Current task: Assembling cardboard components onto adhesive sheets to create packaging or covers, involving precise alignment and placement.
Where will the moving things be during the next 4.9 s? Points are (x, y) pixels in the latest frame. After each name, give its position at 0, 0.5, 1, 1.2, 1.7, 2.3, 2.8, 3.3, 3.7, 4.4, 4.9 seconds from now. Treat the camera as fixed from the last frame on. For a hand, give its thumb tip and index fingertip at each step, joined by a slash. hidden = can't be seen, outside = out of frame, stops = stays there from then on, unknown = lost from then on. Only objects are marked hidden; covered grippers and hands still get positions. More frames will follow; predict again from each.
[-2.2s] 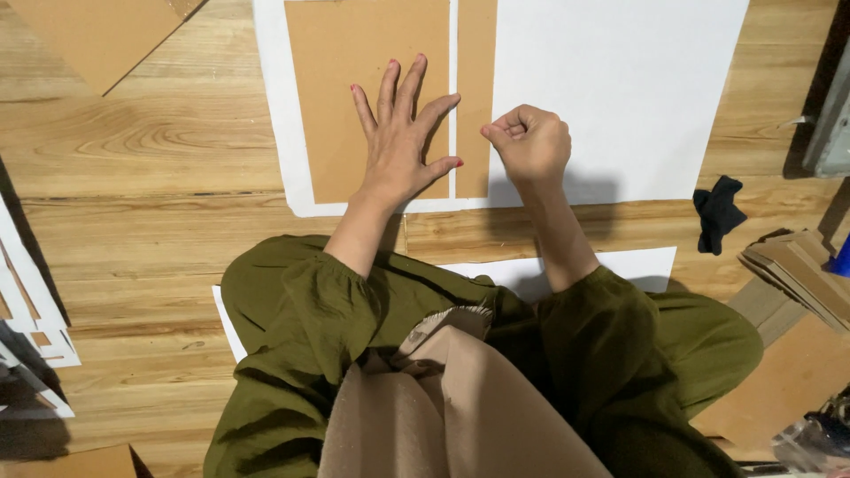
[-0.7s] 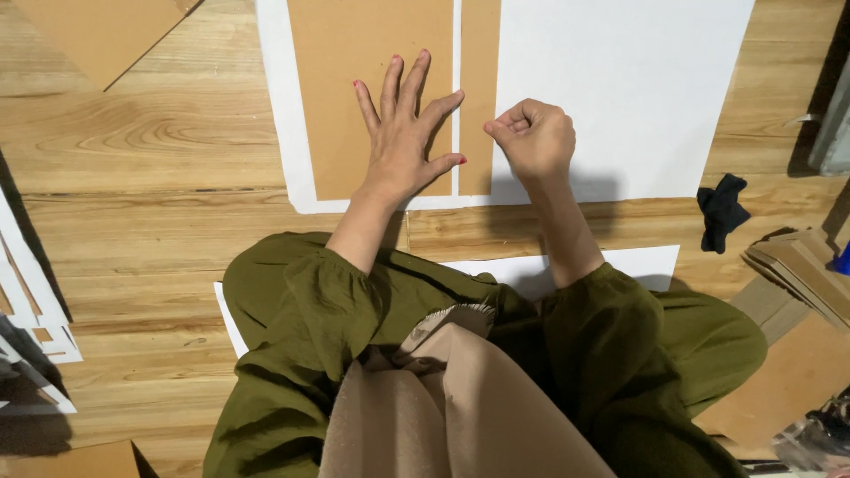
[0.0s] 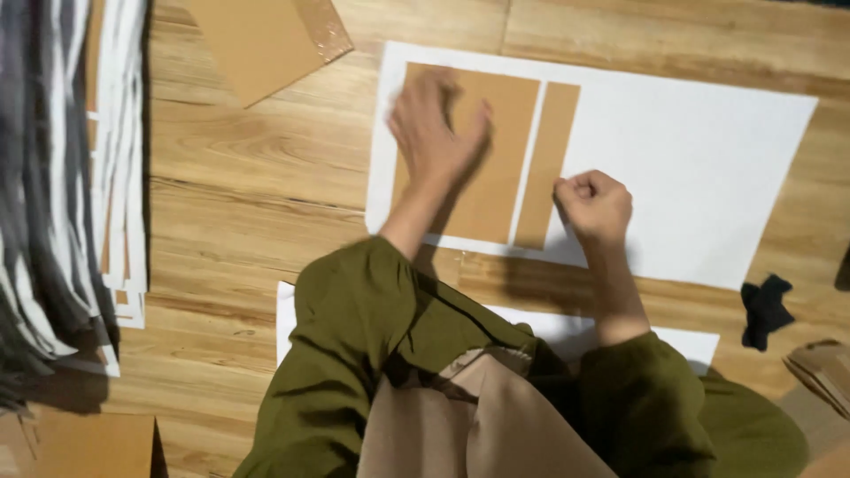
narrow brown cardboard strip: (323, 21) outside (419, 50) (585, 140) (647, 171) (614, 168) (611, 168) (610, 169) (606, 166) (600, 167) (598, 168)
left hand: (481, 110)/(445, 73) (333, 31)/(269, 17) (400, 116)/(400, 112) (534, 192)/(544, 181) (553, 194)/(547, 167) (542, 153)/(543, 122) (542, 152)/(544, 121) (564, 184)/(560, 131) (586, 215)/(584, 152) stops
right hand: (560, 186)/(569, 195) (565, 188)/(568, 198) (568, 173)/(564, 168) (584, 180)/(573, 177) (633, 192)/(634, 194) (611, 193)/(610, 198) (610, 193)/(609, 199) (612, 190)/(610, 200) (610, 188)/(609, 198) stops

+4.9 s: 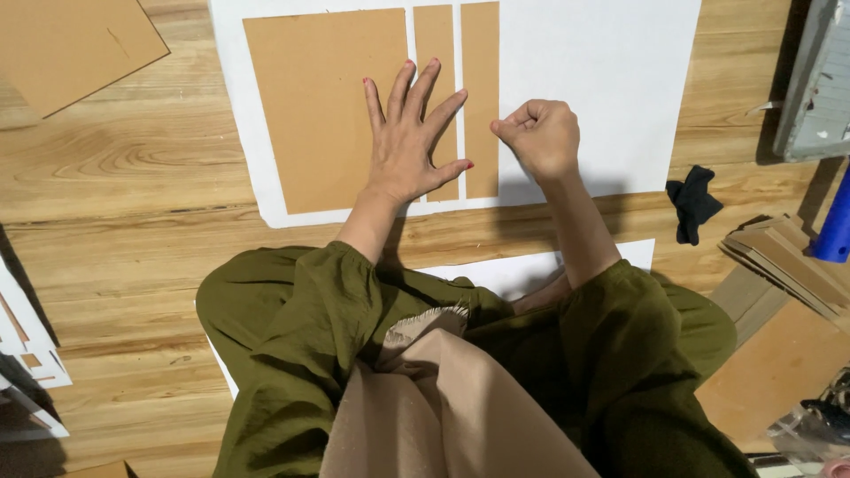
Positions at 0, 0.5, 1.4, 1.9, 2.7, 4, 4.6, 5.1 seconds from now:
narrow brown cardboard strip: (481, 104) (480, 101) (426, 156) stops
left hand: (480, 162)/(465, 91) (478, 161)/(466, 91) (430, 198)/(412, 122) (425, 199)/(411, 131) (411, 197)/(393, 124) (414, 208)/(396, 130) stops
right hand: (499, 127)/(509, 138) (498, 127)/(508, 138) (469, 190)/(490, 132) (443, 211)/(456, 162) (454, 197)/(485, 136) (424, 202)/(428, 156) stops

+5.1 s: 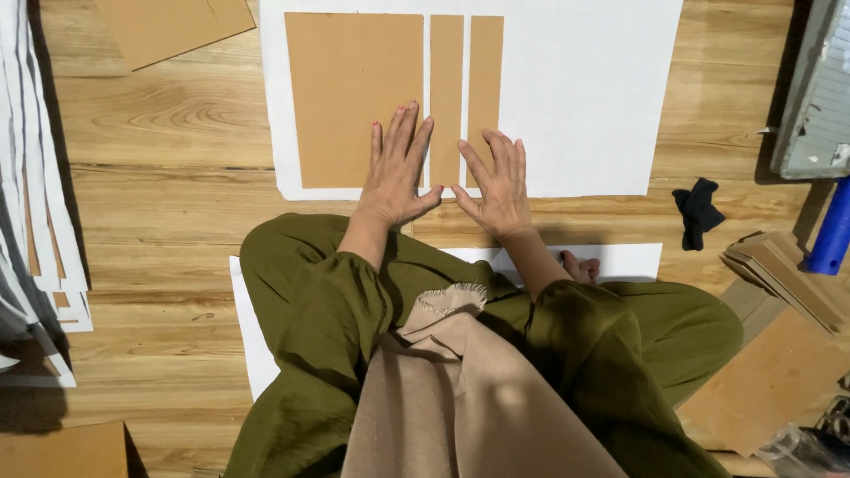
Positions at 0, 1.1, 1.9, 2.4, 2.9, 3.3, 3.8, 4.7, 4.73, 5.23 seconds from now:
left hand: (440, 190)/(430, 119) (440, 189)/(430, 120) (441, 186)/(426, 115) (439, 187)/(426, 116) (438, 187)/(426, 115) (437, 188)/(424, 116) (439, 188)/(429, 118) (273, 33)/(214, 11) (250, 26)/(186, 4) (115, 249)/(62, 243)
right hand: (451, 184)/(459, 142) (451, 184)/(460, 142) (461, 189)/(491, 132) (469, 183)/(494, 132) (468, 182)/(492, 131) (469, 184)/(492, 132) (469, 184)/(493, 132) (461, 190)/(493, 135) stops

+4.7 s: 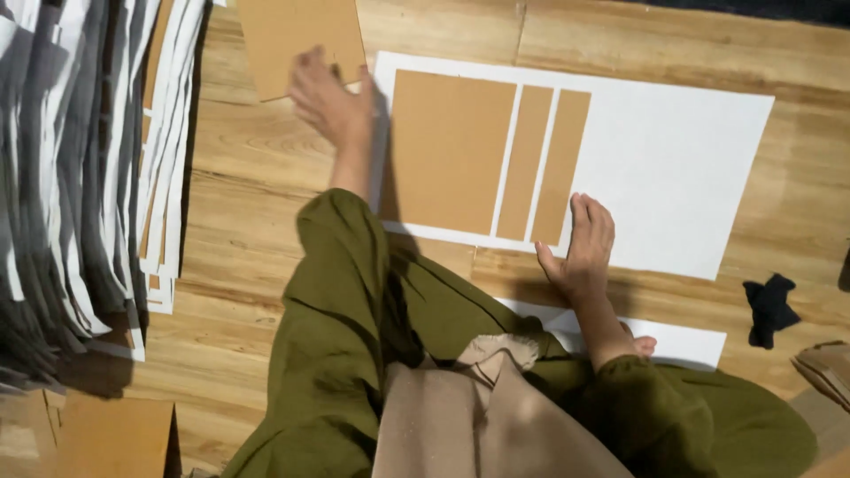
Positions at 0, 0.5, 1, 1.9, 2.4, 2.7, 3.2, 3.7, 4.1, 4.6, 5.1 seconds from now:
large brown cardboard panel: (116, 445) (116, 445) (116, 445) (18, 424) (351, 238) (767, 205) (716, 119) (684, 148) (643, 165) (638, 158) (638, 159)
left hand: (366, 68)/(321, 45) (215, 239)/(177, 226) (140, 429)/(101, 450) (54, 456)/(36, 466) (258, 234)/(224, 249) (714, 141)/(684, 136) unknown
right hand: (531, 240)/(572, 196) (525, 243)/(568, 198) (512, 252)/(545, 216) (549, 233)/(585, 202) (588, 275)/(622, 240) (776, 224)/(797, 225) (787, 175)/(804, 178) (749, 195)/(746, 193) (704, 205)/(699, 208) (693, 210)/(696, 210) (691, 209)/(698, 211)

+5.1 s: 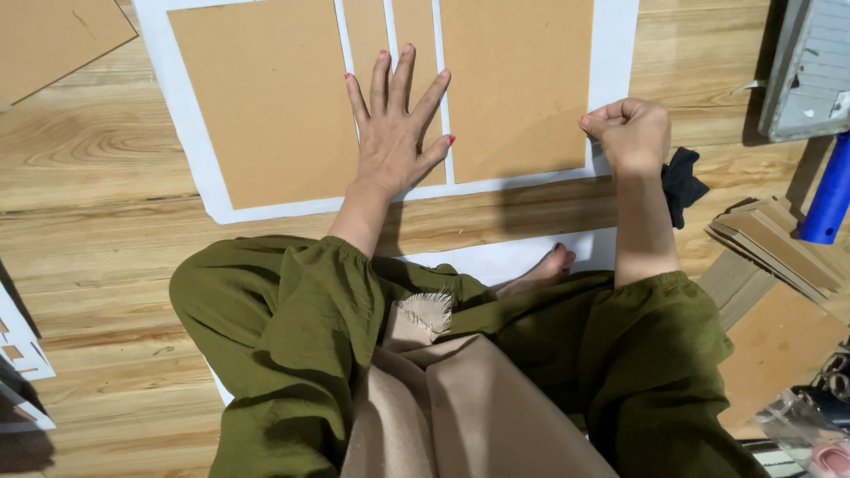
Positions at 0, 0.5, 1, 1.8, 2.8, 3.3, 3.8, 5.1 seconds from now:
large brown cardboard panel: (517, 80) (516, 80) (517, 82) (516, 85) (516, 83) (515, 74) (509, 83) (487, 92)
left hand: (458, 132)/(446, 72) (457, 133)/(445, 74) (455, 136)/(446, 74) (455, 138)/(445, 77) (458, 135)/(446, 74) (476, 217)/(473, 161) (451, 213)/(444, 171) (439, 182)/(422, 120)
right hand: (586, 123)/(593, 124) (585, 124)/(592, 126) (585, 125)/(593, 128) (583, 128)/(592, 130) (584, 124)/(593, 126) (585, 122)/(590, 115) (570, 130)/(579, 114) (522, 185)/(551, 103)

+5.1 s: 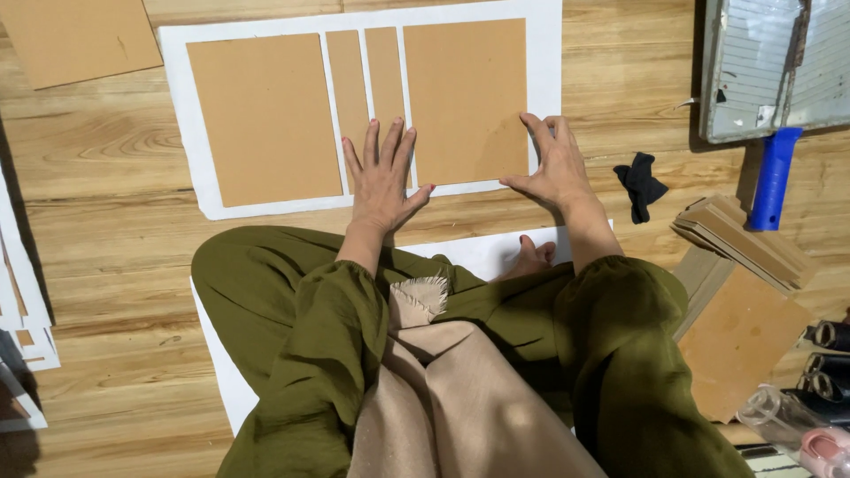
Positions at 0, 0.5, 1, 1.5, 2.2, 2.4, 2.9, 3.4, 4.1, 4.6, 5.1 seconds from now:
left hand: (429, 185)/(414, 132) (431, 186)/(416, 133) (434, 187)/(415, 130) (407, 198)/(385, 127) (428, 188)/(414, 120) (430, 185)/(418, 124) (430, 184)/(416, 124) (429, 183)/(417, 123) (430, 183)/(416, 124) (418, 194)/(400, 113) (387, 194)/(368, 116)
right hand: (502, 187)/(523, 117) (503, 184)/(527, 113) (507, 184)/(528, 111) (495, 185)/(518, 112) (526, 180)/(538, 118) (510, 183)/(528, 116) (510, 181)/(534, 115) (513, 181)/(534, 117) (511, 180)/(535, 115) (497, 181)/(539, 105) (411, 189)/(415, 135)

